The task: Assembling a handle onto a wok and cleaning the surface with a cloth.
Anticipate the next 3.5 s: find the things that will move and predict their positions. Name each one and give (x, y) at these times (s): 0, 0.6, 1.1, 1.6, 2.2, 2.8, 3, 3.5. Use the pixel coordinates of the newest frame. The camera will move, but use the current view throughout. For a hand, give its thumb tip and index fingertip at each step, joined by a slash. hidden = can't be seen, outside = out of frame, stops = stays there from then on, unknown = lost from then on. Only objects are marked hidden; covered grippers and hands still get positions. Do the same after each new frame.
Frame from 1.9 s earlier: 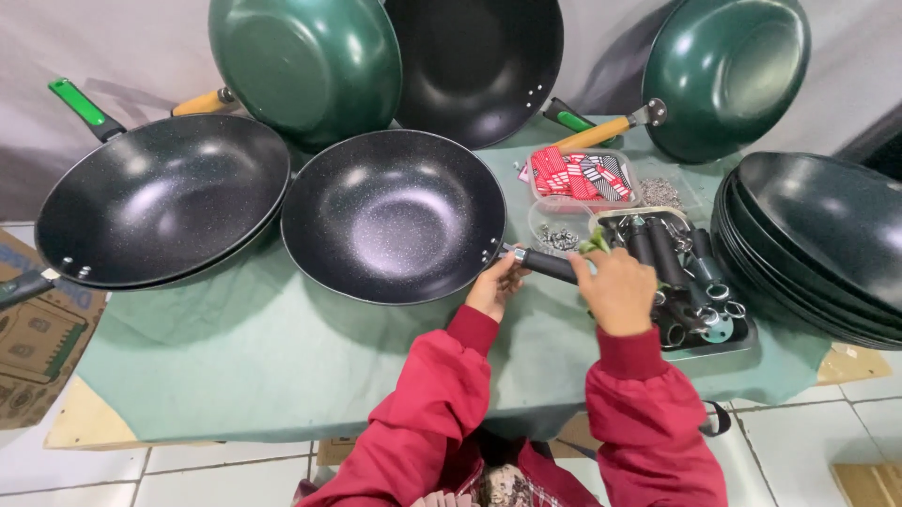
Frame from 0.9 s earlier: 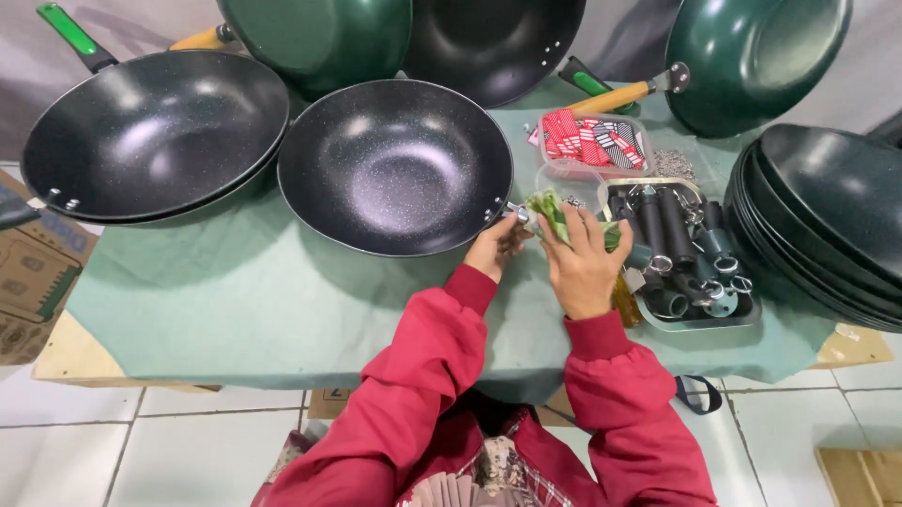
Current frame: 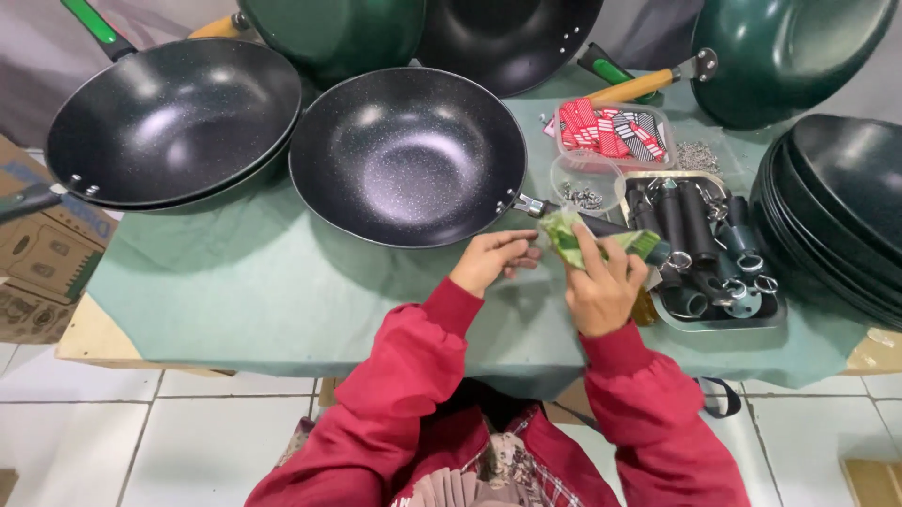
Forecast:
green wok with black interior and black handle: (407, 158) (409, 158) (447, 157) (487, 104) (430, 124) (433, 112) (443, 109) (427, 108)
green patterned cloth: (581, 239) (624, 288) (624, 288) (624, 288) (608, 275) (596, 266) (592, 263) (429, 294)
left hand: (527, 246)/(535, 235) (507, 218)/(498, 214) (529, 205)/(528, 195) (438, 138)/(443, 120) (307, 178)/(315, 149) (314, 182)/(331, 175) (319, 175)/(336, 171) (310, 173)/(327, 167)
right hand: (567, 251)/(573, 266) (550, 258)/(568, 246) (536, 229)/(552, 188) (534, 144)/(557, 87) (496, 162)/(530, 108) (551, 259)/(552, 236) (592, 302)/(585, 268) (460, 287)/(452, 260)

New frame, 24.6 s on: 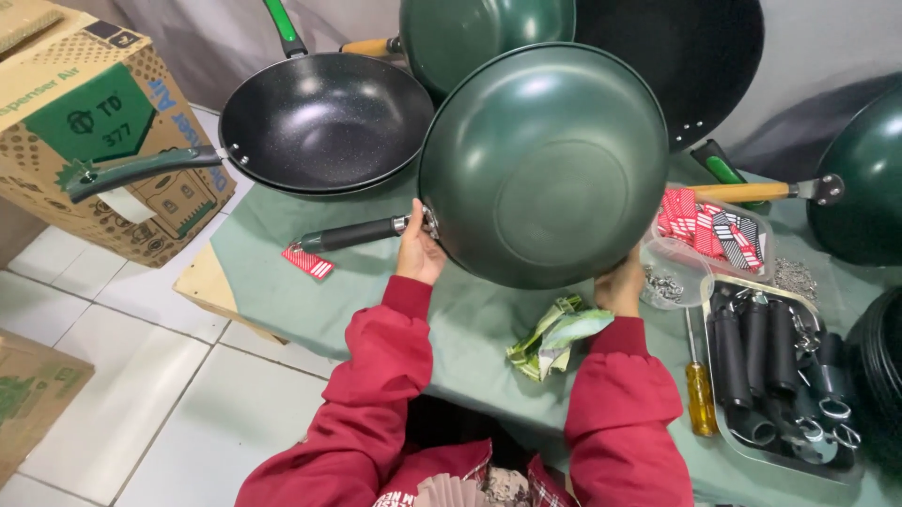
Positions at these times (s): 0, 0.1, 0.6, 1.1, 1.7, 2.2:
green wok with black interior and black handle: (543, 166) (533, 165) (528, 165) (555, 158) (548, 138) (544, 149)
green patterned cloth: (555, 337) (555, 337) (555, 337) (550, 344) (493, 201) (553, 65)
left hand: (413, 195)/(439, 195) (409, 194)/(435, 195) (414, 192)/(428, 200) (439, 168)/(446, 177) (437, 180)/(448, 194) (433, 173)/(447, 188)
right hand: (635, 230)/(615, 229) (633, 231)/(621, 225) (572, 373)/(542, 339) (559, 344)/(554, 330) (476, 228)/(465, 214) (510, 68)/(511, 45)

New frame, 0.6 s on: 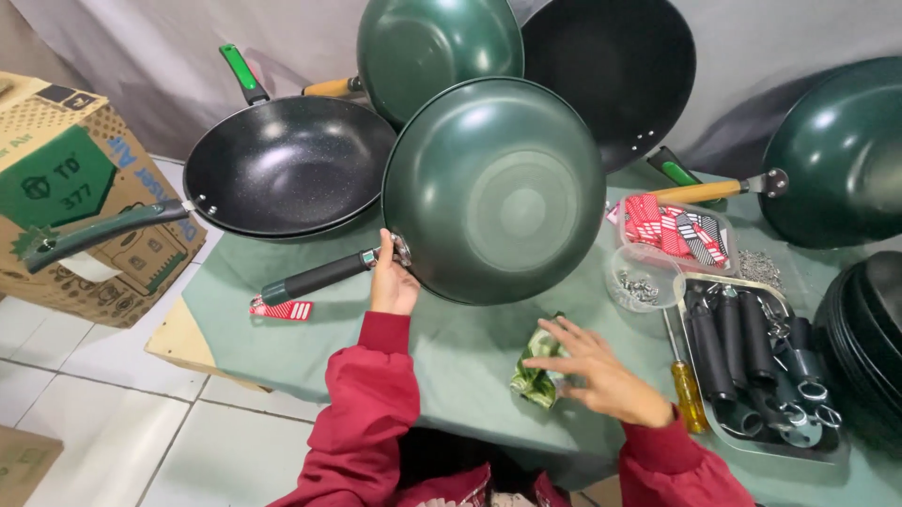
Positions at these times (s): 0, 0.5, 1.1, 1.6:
green wok with black interior and black handle: (493, 192) (518, 182) (508, 165) (505, 176)
green patterned cloth: (538, 366) (534, 363) (462, 232) (503, 102)
left hand: (385, 227)/(400, 233) (407, 202)/(415, 210) (406, 214)/(419, 227) (401, 208)/(416, 221)
right hand: (559, 390)/(525, 359) (543, 363)/(536, 349) (448, 258)/(435, 247) (462, 106)/(461, 85)

